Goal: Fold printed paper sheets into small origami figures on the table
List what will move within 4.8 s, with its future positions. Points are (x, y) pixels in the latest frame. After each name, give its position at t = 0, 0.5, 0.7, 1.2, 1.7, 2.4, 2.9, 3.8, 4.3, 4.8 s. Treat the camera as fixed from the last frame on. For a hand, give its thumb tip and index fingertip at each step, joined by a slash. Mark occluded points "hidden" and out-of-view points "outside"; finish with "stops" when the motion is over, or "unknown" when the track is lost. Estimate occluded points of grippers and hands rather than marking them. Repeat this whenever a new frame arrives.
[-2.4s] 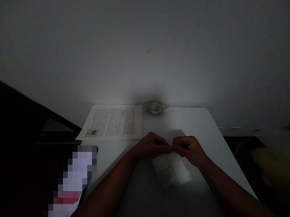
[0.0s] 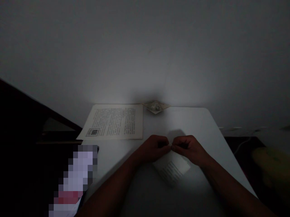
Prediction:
small folded printed paper: (171, 165) (168, 156) (165, 152) (166, 143) (166, 143) (168, 154) (166, 149) (169, 144) stops
left hand: (171, 148)/(166, 153) (165, 137)/(163, 144) (162, 135)/(160, 141) (160, 131)/(159, 136) (159, 130)/(157, 135) (165, 134)/(164, 138) (162, 131)/(161, 138) (161, 132)/(160, 140) (161, 131)/(162, 137) (162, 131)/(161, 139)
right hand: (171, 148)/(175, 151) (175, 145)/(179, 150) (176, 145)/(180, 149) (175, 141)/(175, 140) (178, 142)/(180, 136) (182, 149)/(185, 146) (176, 145)/(179, 148) (175, 138)/(176, 140) (177, 135)/(180, 142) (178, 133)/(177, 138)

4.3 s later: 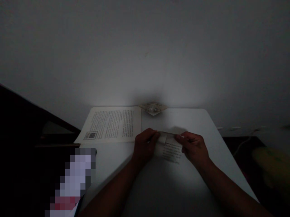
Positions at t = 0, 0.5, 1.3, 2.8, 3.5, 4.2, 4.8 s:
small folded printed paper: (169, 148) (169, 146) (168, 151) (171, 154) (170, 160) (163, 153) (163, 151)
left hand: (160, 133)/(160, 139) (160, 133)/(159, 142) (162, 136)/(160, 139) (163, 144)/(166, 140) (168, 146)/(168, 150) (164, 142)/(160, 145) (163, 140)/(161, 137)
right hand: (176, 137)/(179, 144) (177, 136)/(176, 140) (173, 140)/(174, 143) (173, 142)/(175, 146) (174, 143)/(175, 145) (171, 144)/(167, 142) (170, 140)/(170, 140)

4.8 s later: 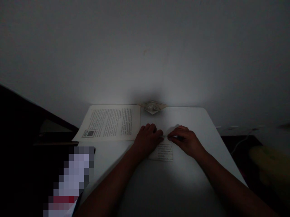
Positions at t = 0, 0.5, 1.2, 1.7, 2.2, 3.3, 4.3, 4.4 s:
small folded printed paper: (162, 149) (162, 149) (163, 149) (165, 147) (173, 141) (168, 141) stops
left hand: (162, 139)/(161, 136) (162, 139)/(160, 135) (162, 139)/(160, 136) (159, 134)/(161, 139) (165, 138)/(160, 146) (166, 140)/(166, 134) (170, 148)/(169, 137) (171, 150)/(170, 137)
right hand: (170, 139)/(169, 139) (171, 145)/(169, 141) (172, 168)/(168, 142) (177, 155)/(172, 146) (187, 140)/(184, 136) (174, 148)/(175, 133) (175, 131)/(173, 130) (174, 132)/(172, 130)

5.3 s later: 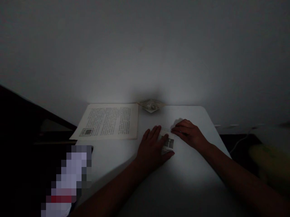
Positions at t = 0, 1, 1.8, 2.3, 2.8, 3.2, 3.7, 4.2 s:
right hand: (174, 133)/(171, 132) (174, 140)/(172, 135) (174, 152)/(173, 134) (176, 136)/(176, 135) (164, 126)/(164, 125) (172, 132)/(173, 132) (173, 131)/(175, 131) (163, 125)/(164, 124)

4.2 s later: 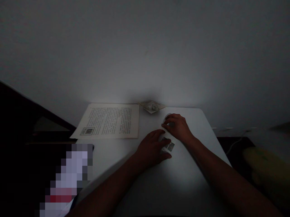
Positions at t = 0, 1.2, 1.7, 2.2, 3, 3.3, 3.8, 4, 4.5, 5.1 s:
left hand: (170, 159)/(171, 142) (171, 159)/(170, 140) (174, 164)/(169, 136) (159, 139)/(162, 131) (151, 134)/(158, 126) (151, 135)/(158, 126) (159, 138)/(161, 135) (159, 137)/(161, 135) (162, 147)/(161, 144) (166, 154)/(165, 140)
right hand: (163, 125)/(164, 125) (176, 143)/(175, 138) (172, 156)/(173, 138) (168, 133)/(166, 131) (158, 130)/(162, 133) (157, 136)/(162, 134) (161, 148)/(162, 139) (171, 152)/(170, 146) (179, 137)/(177, 135) (172, 132)/(170, 130)

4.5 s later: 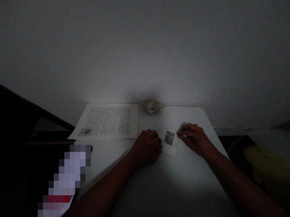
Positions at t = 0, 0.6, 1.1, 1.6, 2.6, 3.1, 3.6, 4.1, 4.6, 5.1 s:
small folded printed paper: (168, 142) (166, 139) (165, 137) (164, 135) (163, 137) stops
left hand: (161, 147)/(161, 145) (165, 155)/(165, 140) (167, 156)/(163, 138) (166, 151)/(160, 139) (153, 134)/(154, 132) (155, 140)/(154, 137) (163, 147)/(158, 136) (166, 152)/(157, 131) (159, 145)/(156, 130) (149, 135)/(155, 135)
right hand: (179, 137)/(177, 135) (172, 132)/(170, 130) (171, 147)/(167, 135) (173, 140)/(168, 136) (172, 134)/(171, 135) (172, 138)/(171, 138) (169, 147)/(169, 137) (170, 146)/(171, 130) (169, 144)/(171, 130) (175, 133)/(171, 131)

